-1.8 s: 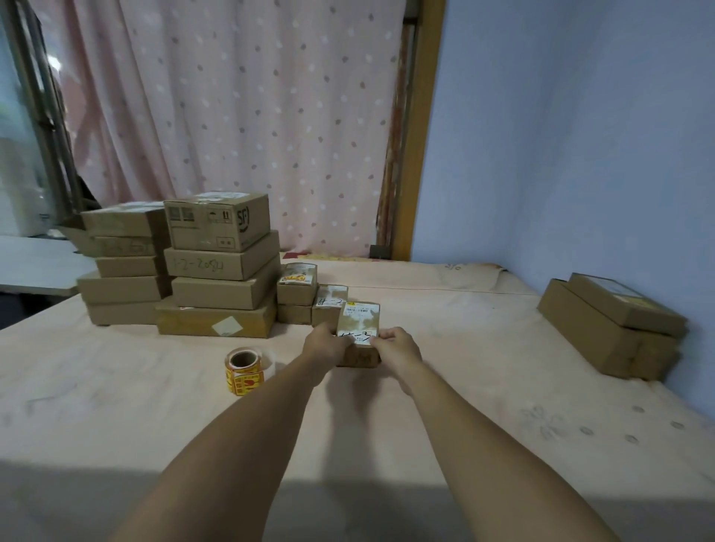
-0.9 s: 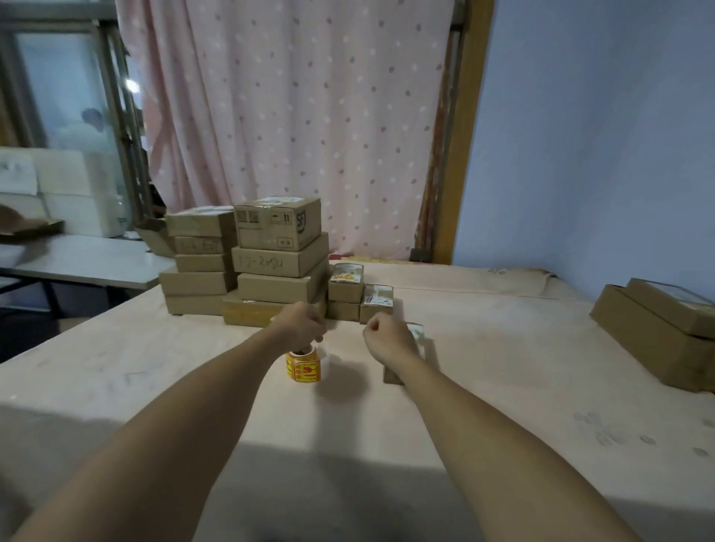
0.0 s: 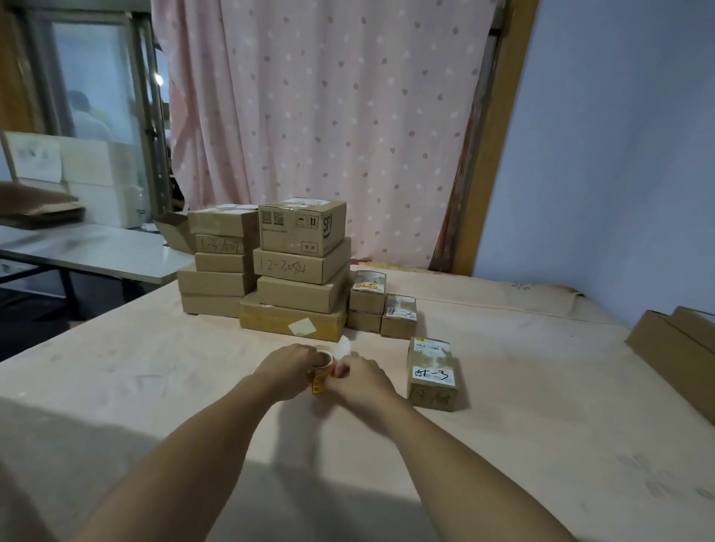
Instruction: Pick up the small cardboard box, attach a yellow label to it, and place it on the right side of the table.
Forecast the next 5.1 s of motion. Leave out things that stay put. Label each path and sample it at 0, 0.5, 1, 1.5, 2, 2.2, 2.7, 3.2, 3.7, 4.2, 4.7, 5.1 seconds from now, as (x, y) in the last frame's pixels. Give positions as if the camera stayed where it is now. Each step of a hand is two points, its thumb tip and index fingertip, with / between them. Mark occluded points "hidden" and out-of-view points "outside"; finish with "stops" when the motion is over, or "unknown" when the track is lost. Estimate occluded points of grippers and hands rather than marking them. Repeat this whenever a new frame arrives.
small cardboard box: (431, 373) (431, 373) (431, 373) (431, 373) (431, 373) (431, 373) (431, 373) (439, 376) (522, 381) (640, 406) (666, 385) (661, 375)
yellow label: hidden hidden (356, 352) (415, 346) (432, 362) (432, 362) (432, 363) (432, 364) (509, 368) (634, 396) (666, 379) (666, 370)
left hand: (311, 372)/(321, 372) (313, 371)/(317, 372) (315, 372)/(315, 368) (379, 341)/(365, 358) (423, 355)/(421, 351) (426, 359)/(426, 347) (429, 357)/(426, 355) (423, 353)/(409, 346) (491, 371)/(491, 382) (634, 430)/(629, 407) (667, 403)/(652, 385) (667, 394)/(652, 376)
right hand: (320, 380)/(338, 385) (340, 363)/(335, 369) (375, 354)/(367, 358) (428, 346)/(427, 338) (444, 362)/(441, 352) (445, 363)/(439, 354) (443, 360)/(439, 354) (450, 362)/(448, 357) (529, 377)/(534, 380) (656, 416)/(667, 420) (689, 406)/(704, 402) (685, 405)/(701, 389)

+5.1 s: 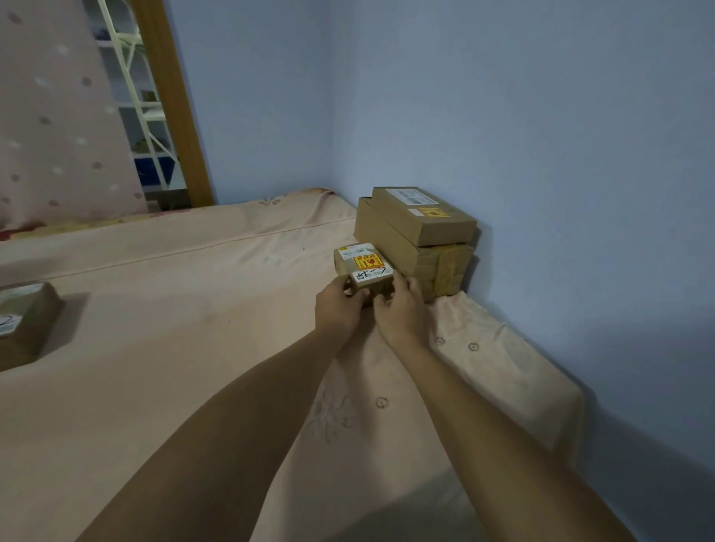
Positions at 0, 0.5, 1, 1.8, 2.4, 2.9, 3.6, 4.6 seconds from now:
left hand: (364, 291)/(354, 275) (364, 286)/(353, 272) (332, 289)/(319, 270) outside outside outside outside outside
right hand: (380, 295)/(393, 272) (375, 307)/(381, 281) (342, 301)/(344, 296) (16, 316)/(65, 285) outside outside outside outside

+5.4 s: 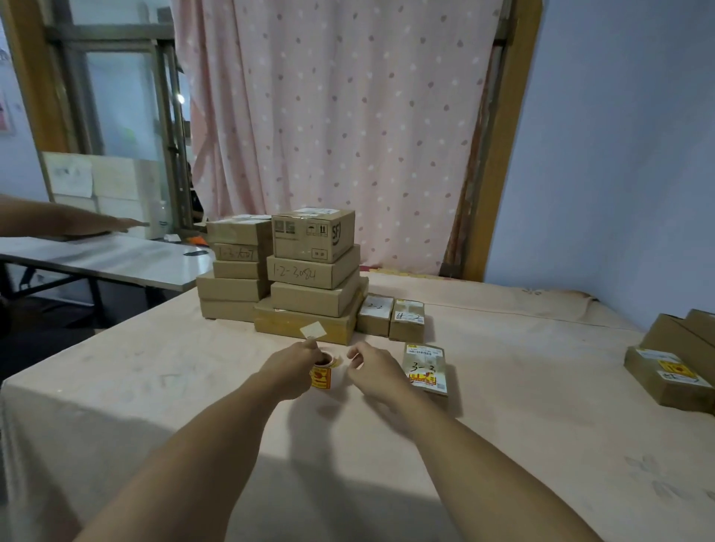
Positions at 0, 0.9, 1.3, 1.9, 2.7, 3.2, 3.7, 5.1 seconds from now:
small cardboard box: (426, 374) (426, 374) (426, 374) (426, 374) (426, 374) (426, 374) (426, 374) (640, 381)
roll of yellow labels: (322, 371) (342, 355) (345, 358) (327, 361) stops
yellow label: hidden hidden hidden (379, 340) (424, 367) (420, 371) (423, 373) (628, 378)
left hand: (305, 370)/(323, 357) (349, 354)/(351, 350) (351, 354)/(346, 351) (326, 352)/(330, 345) (396, 354)/(395, 363) (413, 364)/(414, 358) (412, 364)/(416, 360) (620, 391)/(617, 384)
right hand: (354, 368)/(348, 359) (345, 347)/(355, 339) (349, 348)/(359, 345) (390, 337)/(390, 339) (432, 367)/(432, 356) (429, 367)/(424, 356) (436, 370)/(433, 365) (658, 404)/(662, 389)

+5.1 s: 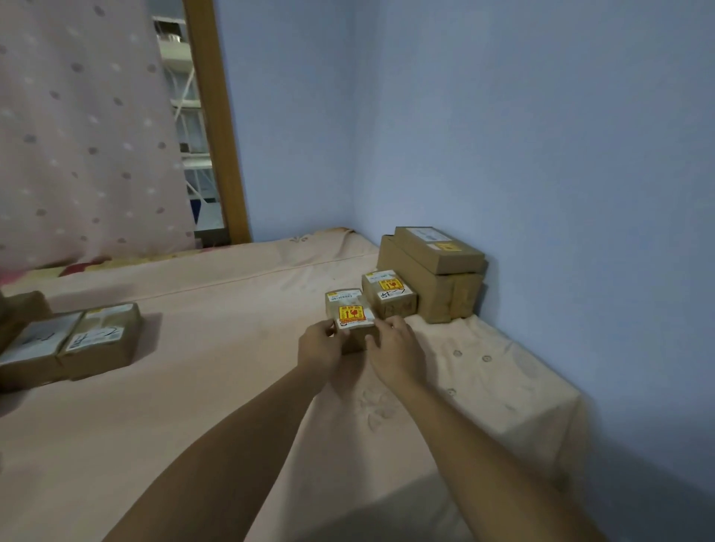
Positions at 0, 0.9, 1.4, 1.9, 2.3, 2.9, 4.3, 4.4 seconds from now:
small cardboard box: (350, 318) (355, 302) stops
small cardboard box: (103, 339) (103, 339) (103, 339) (103, 339) (103, 339) (90, 343) outside outside
yellow label: (352, 313) (357, 297) stops
left hand: (345, 330)/(345, 322) (352, 315)/(345, 306) (288, 323)/(283, 313) (78, 353)/(81, 364) (68, 358)/(68, 362) (63, 355)/(73, 365) (42, 444)/(48, 441) outside/(11, 456)
right hand: (371, 331)/(375, 314) (375, 332)/(379, 310) (312, 330)/(315, 310) (152, 352)/(166, 326) (106, 367)/(132, 347) (98, 370)/(112, 348) (119, 400)/(127, 392) (77, 409)/(84, 396)

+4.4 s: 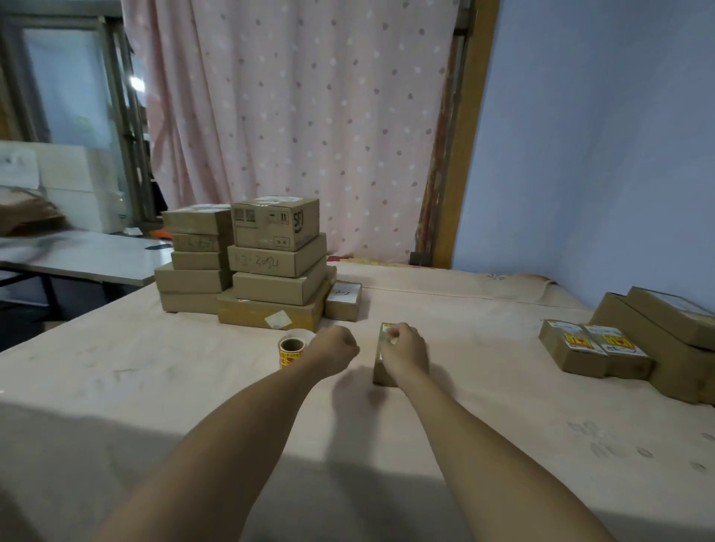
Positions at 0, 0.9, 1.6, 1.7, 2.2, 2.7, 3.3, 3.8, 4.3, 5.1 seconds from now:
roll of yellow labels: (292, 352) (294, 356) (304, 351) (305, 351) (314, 358) (311, 362) (297, 352) (292, 363) (299, 354) (299, 354)
yellow label: hidden hidden hidden hidden hidden hidden (320, 344) (354, 331) (400, 336) (403, 347)
left hand: (352, 347)/(352, 351) (285, 356)/(304, 336) (312, 346)/(310, 345) (311, 348)/(311, 346) (311, 358)/(311, 350) (310, 359)/(308, 357) (293, 349)/(299, 338) (304, 341)/(302, 350) (386, 333)/(384, 332) (388, 340)/(393, 337)
right hand: (387, 339)/(387, 334) (312, 359)/(308, 358) (304, 358)/(315, 340) (307, 358)/(314, 343) (309, 358)/(319, 345) (313, 350)/(324, 353) (334, 345)/(330, 345) (371, 327)/(368, 327) (411, 333)/(411, 327) (412, 347)/(408, 336)

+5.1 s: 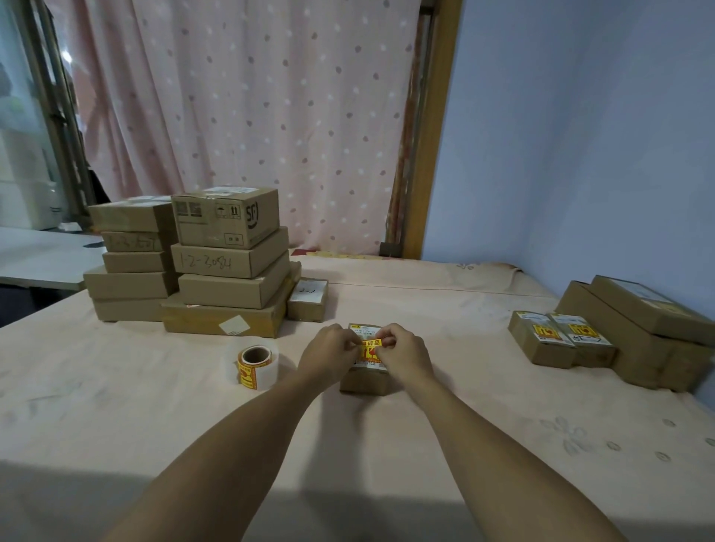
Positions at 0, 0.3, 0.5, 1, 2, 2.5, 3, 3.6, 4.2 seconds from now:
small cardboard box: (366, 363) (366, 363) (366, 363) (370, 362) (586, 326) (593, 322) (593, 321) (590, 322) (586, 321)
yellow label: (371, 351) (369, 354) (370, 354) (371, 354) (580, 324) (595, 320) (596, 316) stops
left hand: (355, 344)/(360, 340) (358, 349)/(360, 343) (359, 350)/(359, 342) (350, 348)/(346, 366) (578, 354)/(575, 336) (583, 345)/(591, 337) (594, 334)/(589, 319) (580, 336)/(584, 317) (532, 329)/(515, 317)
right hand: (381, 349)/(376, 339) (379, 348)/(372, 342) (379, 348)/(373, 342) (384, 360)/(388, 364) (592, 351)/(601, 333) (604, 350)/(618, 338) (606, 360)/(614, 337) (608, 376)/(609, 358) (565, 330)/(563, 335)

